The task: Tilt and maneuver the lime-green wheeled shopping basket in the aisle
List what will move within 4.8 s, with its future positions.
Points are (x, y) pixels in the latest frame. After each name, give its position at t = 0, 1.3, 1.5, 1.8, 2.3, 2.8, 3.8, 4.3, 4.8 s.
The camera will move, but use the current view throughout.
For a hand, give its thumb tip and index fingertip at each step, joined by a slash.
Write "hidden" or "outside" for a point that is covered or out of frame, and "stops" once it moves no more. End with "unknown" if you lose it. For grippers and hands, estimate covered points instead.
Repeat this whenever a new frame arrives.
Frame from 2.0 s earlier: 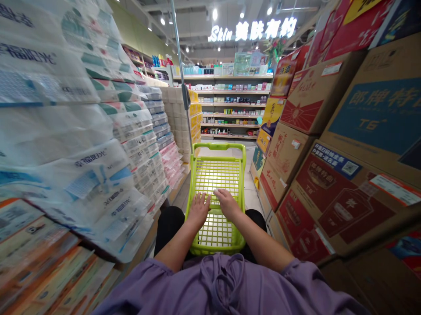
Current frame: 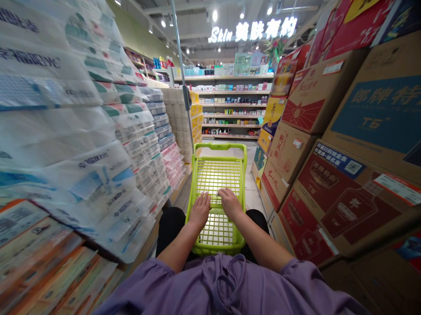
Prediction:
small grey-white cleaning rag: (220, 192) (221, 196) (221, 194) (217, 179) (215, 191) (219, 188) (216, 192) (217, 192) (214, 194)
left hand: (208, 207)/(211, 197) (214, 207)/(210, 202) (211, 199)/(210, 201) stops
right hand: (223, 199)/(216, 194) (223, 201)/(216, 195) (224, 200)/(217, 195) (218, 185)/(214, 180) (218, 196)/(212, 191) (223, 195)/(215, 187) (220, 197)/(212, 192) (221, 197)/(214, 195) (216, 199)/(213, 196)

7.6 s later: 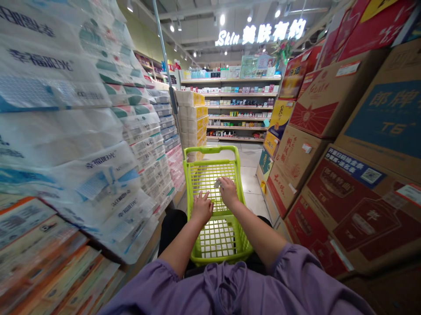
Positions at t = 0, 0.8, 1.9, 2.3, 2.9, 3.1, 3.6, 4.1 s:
small grey-white cleaning rag: (219, 183) (213, 195) (215, 194) (217, 191) (204, 185) (215, 193) (205, 184) (201, 186)
left hand: (212, 203)/(212, 207) (212, 205)/(212, 206) (212, 203)/(214, 202) (223, 199)/(226, 190) (205, 196)/(213, 185) (212, 200)/(222, 191) (207, 197)/(212, 185) (205, 196)/(211, 184)
right hand: (222, 188)/(217, 181) (215, 202)/(206, 189) (232, 201)/(223, 188) stops

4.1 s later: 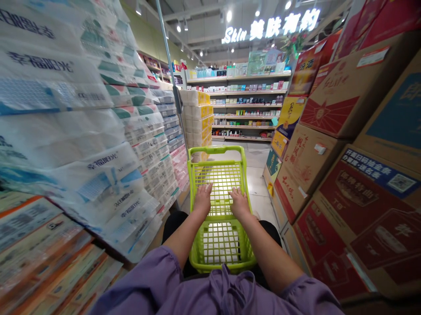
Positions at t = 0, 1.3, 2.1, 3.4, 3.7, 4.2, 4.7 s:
small grey-white cleaning rag: (204, 188) (216, 195) (200, 190) (203, 191) (208, 192) (207, 194) (210, 192)
left hand: (207, 199)/(214, 186) (215, 201)/(223, 195) (206, 199)/(211, 189) (208, 197)/(213, 190) (212, 201)/(220, 192) (211, 196)/(214, 189) unknown

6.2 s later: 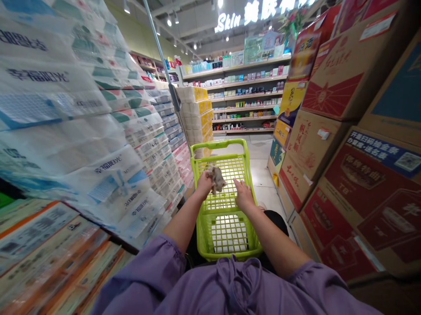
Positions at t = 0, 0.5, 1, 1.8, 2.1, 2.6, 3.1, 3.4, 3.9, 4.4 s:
small grey-white cleaning rag: (216, 179) (213, 184) (211, 184) (214, 187) (217, 189) (209, 179) (210, 182) (208, 181) (212, 181) (214, 184)
left hand: (210, 179)/(213, 175) (214, 197)/(222, 185) (214, 195)/(217, 182) (215, 191)/(217, 186) (217, 198)/(222, 189) (214, 187)/(214, 178) (210, 194)/(217, 182) (208, 193)/(214, 181) (211, 194)/(218, 182) (209, 195)/(218, 181)

